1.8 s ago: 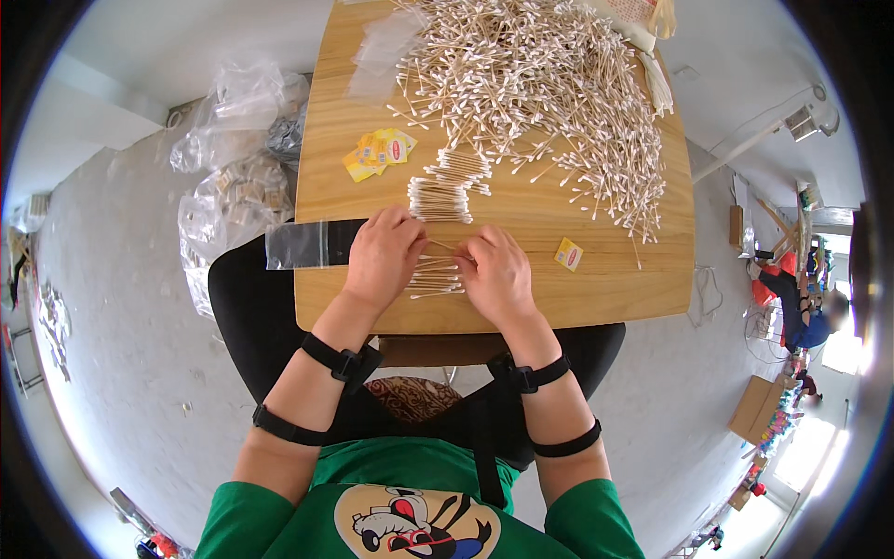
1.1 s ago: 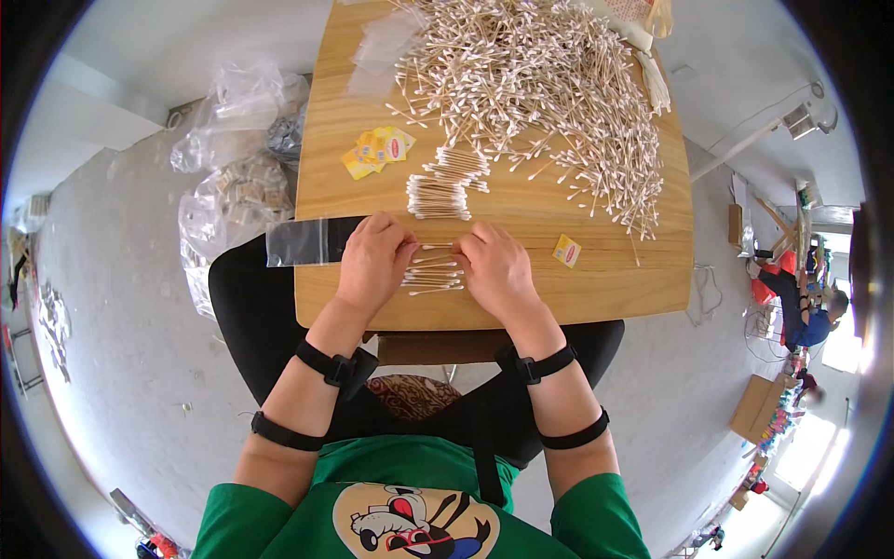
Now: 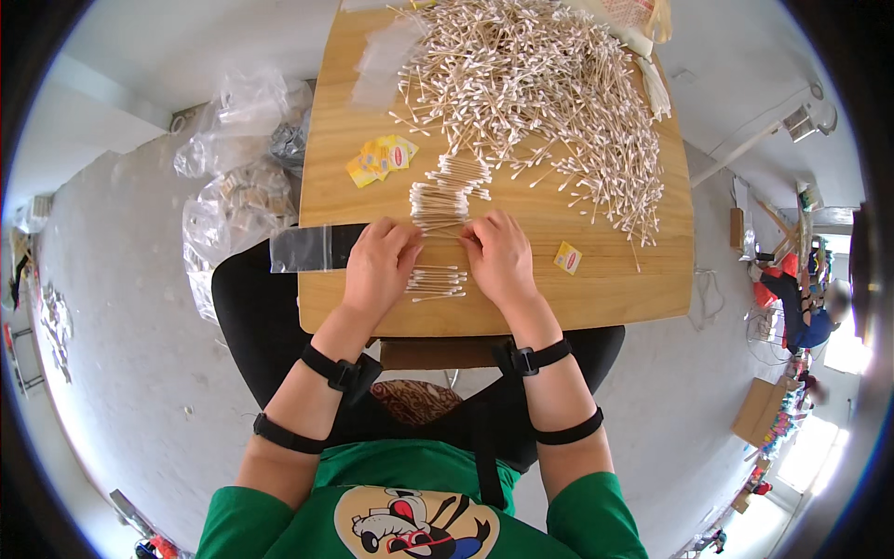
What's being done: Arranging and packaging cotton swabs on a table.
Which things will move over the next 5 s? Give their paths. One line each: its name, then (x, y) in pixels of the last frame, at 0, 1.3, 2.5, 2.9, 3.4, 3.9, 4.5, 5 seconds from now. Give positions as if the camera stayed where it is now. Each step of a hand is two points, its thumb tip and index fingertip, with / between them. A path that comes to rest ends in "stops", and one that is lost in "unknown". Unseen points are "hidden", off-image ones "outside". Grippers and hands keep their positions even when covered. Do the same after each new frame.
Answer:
left hand: (418, 248)/(416, 240) (417, 249)/(413, 244) (419, 244)/(416, 239) (417, 243)/(413, 238) (418, 259)/(415, 254) (395, 259)/(406, 223) (430, 303)/(433, 256) (430, 297)/(436, 253)
right hand: (467, 240)/(468, 235) (463, 255)/(467, 252) (467, 259)/(468, 254) (458, 248)/(459, 244) (468, 260)/(467, 255) (454, 262)/(445, 238) (500, 266)/(484, 259) (471, 288)/(465, 290)

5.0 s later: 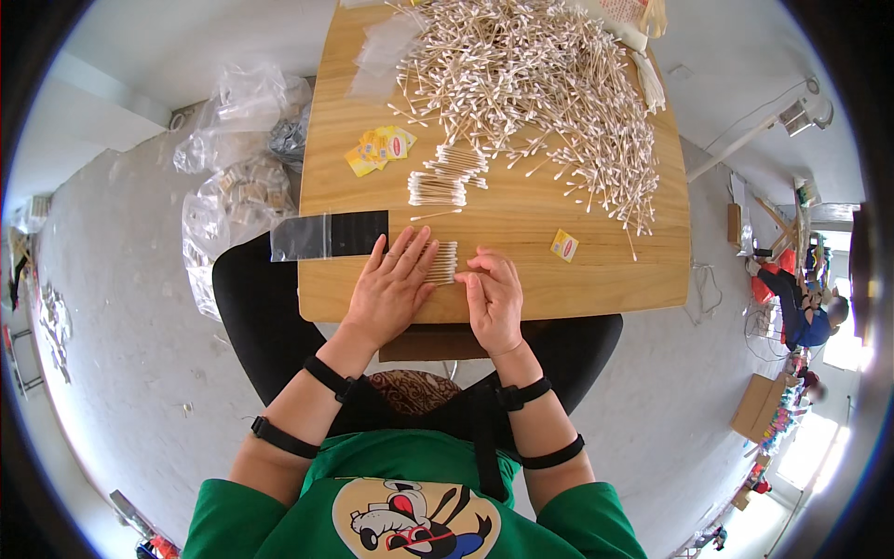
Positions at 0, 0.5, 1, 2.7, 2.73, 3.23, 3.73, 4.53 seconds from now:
bunch of cotton swabs: (433, 263) (434, 264) (434, 264) (435, 260) (435, 260) (399, 248) (363, 237) (334, 228)
right hand: (469, 275)/(463, 277) (467, 276)/(462, 280) (468, 271)/(461, 271) (440, 284)/(444, 239) (440, 283)/(444, 239) unknown

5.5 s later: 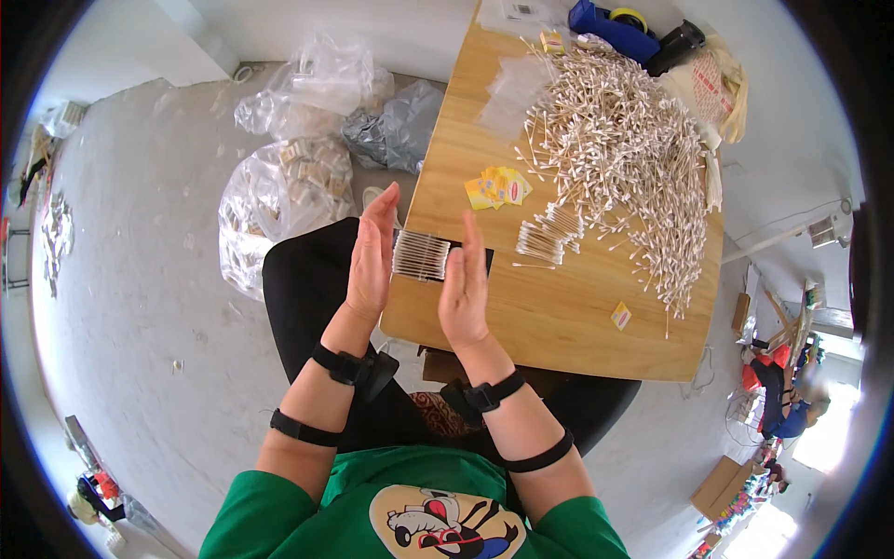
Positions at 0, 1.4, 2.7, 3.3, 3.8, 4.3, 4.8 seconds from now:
yellow label card: (620, 316) (613, 311) (452, 250) (419, 255) stops
bunch of cotton swabs: hidden hidden hidden (539, 246) (540, 243) (526, 277) (518, 285)
left hand: (360, 215)/(395, 189) (443, 274)/(440, 230) (363, 215)/(393, 191) unknown
right hand: (453, 252)/(471, 215) (610, 313)/(627, 306) (457, 247)/(466, 246) (432, 248)/(437, 241) (517, 261)/(518, 256) (539, 292)/(542, 276) (536, 290)/(540, 287)

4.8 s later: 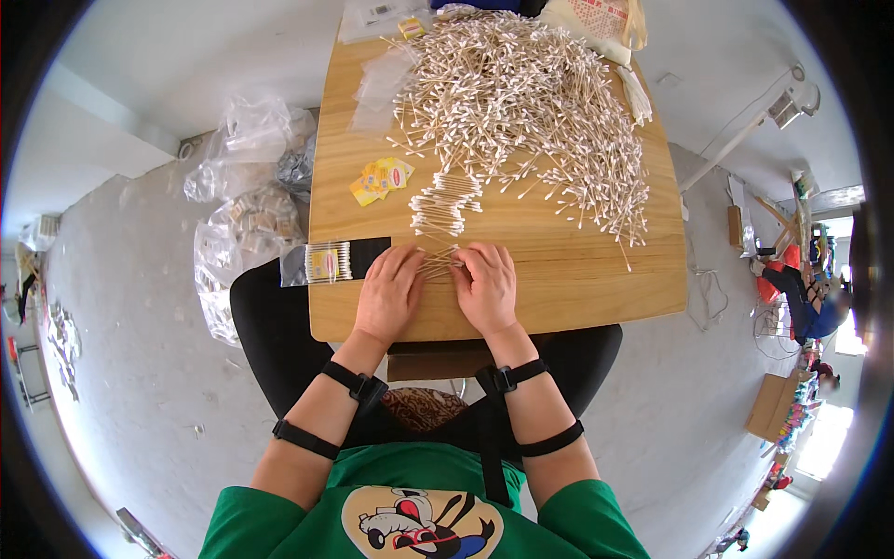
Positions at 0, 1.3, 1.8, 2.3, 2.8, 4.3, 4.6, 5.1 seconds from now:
left hand: (419, 276)/(420, 253) (420, 270)/(416, 268) (419, 275)/(416, 269) (417, 276)/(415, 270) (413, 269)/(426, 278) (417, 268)/(417, 258) stops
right hand: (459, 264)/(460, 259) (460, 256)/(463, 254) (459, 265)/(461, 263) (468, 262)/(468, 262) (452, 297)/(449, 293) (473, 290)/(478, 286) (462, 276)/(466, 275) (462, 272)/(465, 272)

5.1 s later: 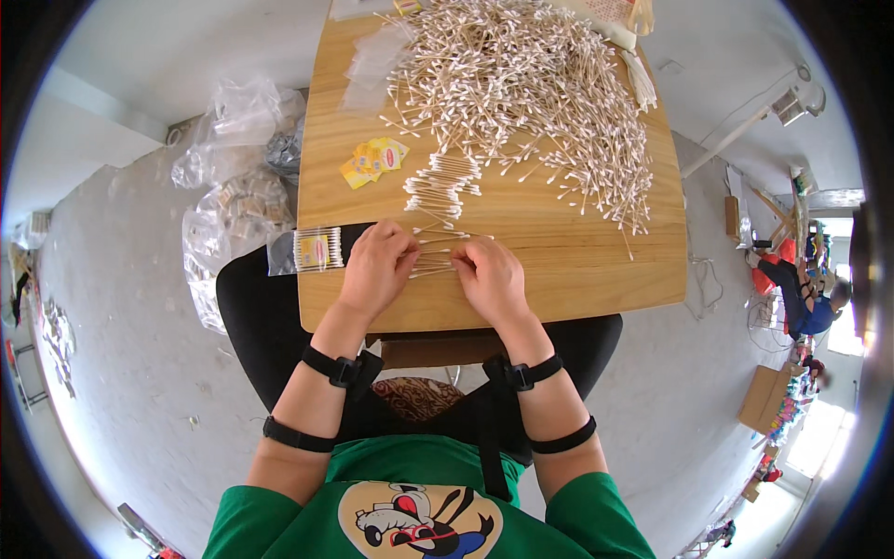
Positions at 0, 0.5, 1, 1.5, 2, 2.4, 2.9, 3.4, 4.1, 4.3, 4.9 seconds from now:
left hand: (413, 253)/(409, 249) (419, 239)/(414, 234) (409, 241)/(404, 238) (413, 240)/(412, 239) (410, 242)/(408, 239) (409, 242)/(408, 240) (411, 251)/(407, 246) (422, 269)/(406, 235) (417, 240)/(416, 223) (417, 232)/(414, 225) (419, 240)/(416, 233)
right hand: (459, 258)/(462, 258) (488, 238)/(486, 232) (468, 249)/(467, 246) (450, 223)/(455, 212) (458, 261)/(462, 259) (460, 260)/(464, 257) (477, 237)/(479, 235) (475, 243)/(472, 236) (458, 233)/(461, 228) (457, 231)/(460, 228) (467, 238)/(469, 236)

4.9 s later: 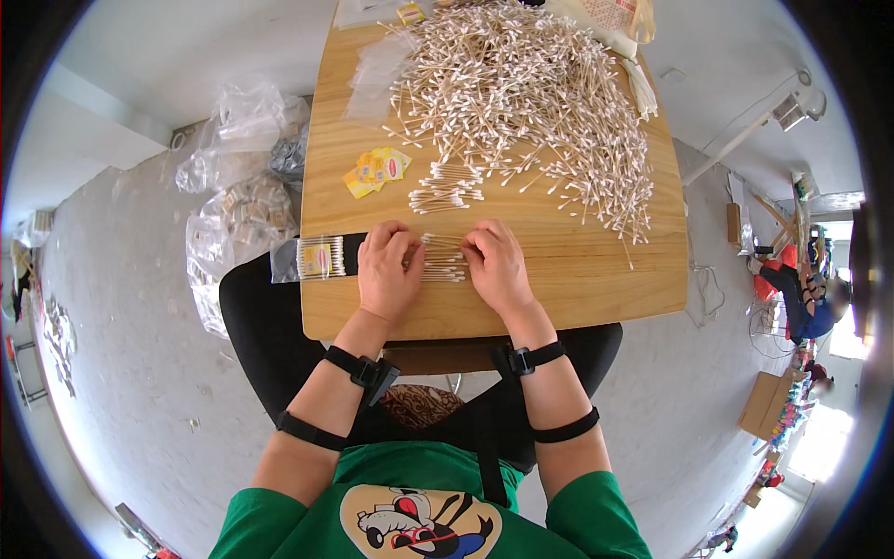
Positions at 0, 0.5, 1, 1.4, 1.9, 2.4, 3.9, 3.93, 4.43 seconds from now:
left hand: (421, 250)/(417, 242) (436, 267)/(439, 228) (424, 246)/(420, 208) (392, 233)/(404, 200) (437, 260)/(429, 218) (432, 277)/(431, 234) stops
right hand: (468, 248)/(470, 246) (470, 253)/(469, 247) (485, 239)/(482, 227) (460, 234)/(450, 217) (503, 235)/(482, 219) (481, 267)/(474, 254) (472, 285)/(461, 270) (472, 285)/(461, 270) (468, 279)/(460, 261)

